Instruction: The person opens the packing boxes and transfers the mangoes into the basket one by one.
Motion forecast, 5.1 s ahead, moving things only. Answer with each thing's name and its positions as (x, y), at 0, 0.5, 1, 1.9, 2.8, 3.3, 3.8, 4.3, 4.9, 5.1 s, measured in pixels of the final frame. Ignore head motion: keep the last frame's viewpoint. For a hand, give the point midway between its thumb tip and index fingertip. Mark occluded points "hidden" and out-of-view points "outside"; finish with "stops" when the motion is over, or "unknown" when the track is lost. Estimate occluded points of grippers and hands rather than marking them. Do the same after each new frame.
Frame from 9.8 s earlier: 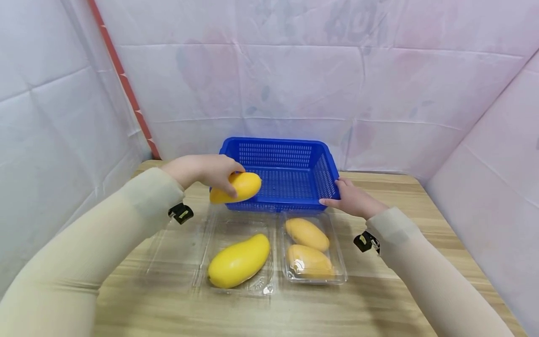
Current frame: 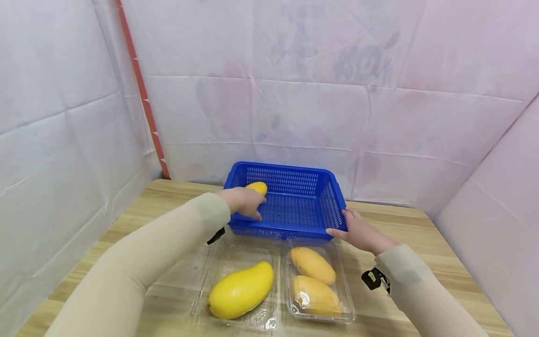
left hand: (272, 212) (270, 213) (272, 219) (274, 237) (269, 265) (269, 271) (265, 280) (267, 284) (265, 288) (264, 289)

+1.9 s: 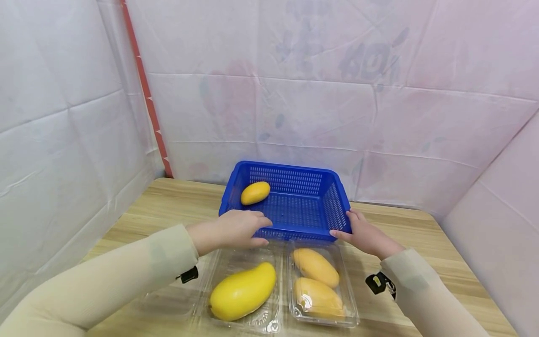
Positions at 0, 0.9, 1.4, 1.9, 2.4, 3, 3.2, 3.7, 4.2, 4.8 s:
left hand: (277, 238) (271, 267) (270, 273) (267, 281) (269, 286) stops

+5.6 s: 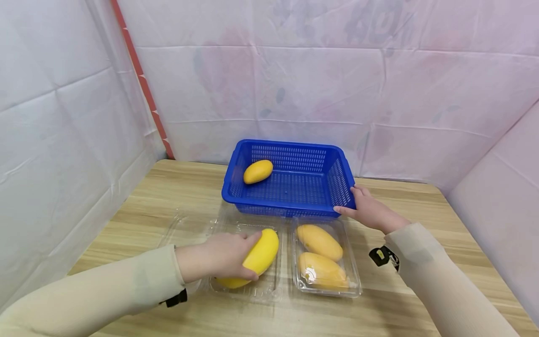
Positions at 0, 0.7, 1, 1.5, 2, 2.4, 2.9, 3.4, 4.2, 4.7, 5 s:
large bright yellow mango: (251, 259) (251, 254) (251, 252) (252, 249) (252, 245) (252, 242) (252, 235) (252, 229) (252, 218) (251, 210) (250, 202)
left hand: (267, 257) (266, 252) (266, 250) (267, 247) (266, 244) (266, 241) (266, 234) (265, 227) (263, 217) (261, 209) (259, 202)

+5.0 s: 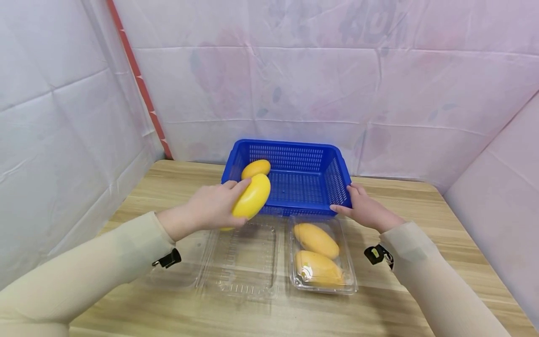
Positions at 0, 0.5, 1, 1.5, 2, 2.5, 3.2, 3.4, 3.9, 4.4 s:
large bright yellow mango: (247, 201) (248, 193) (250, 187) (251, 180) (254, 175) (254, 171) (257, 166) stops
left hand: (256, 201) (256, 192) (257, 187) (258, 180) (260, 175) (261, 172) (265, 166) (264, 166) (269, 163) (272, 163)

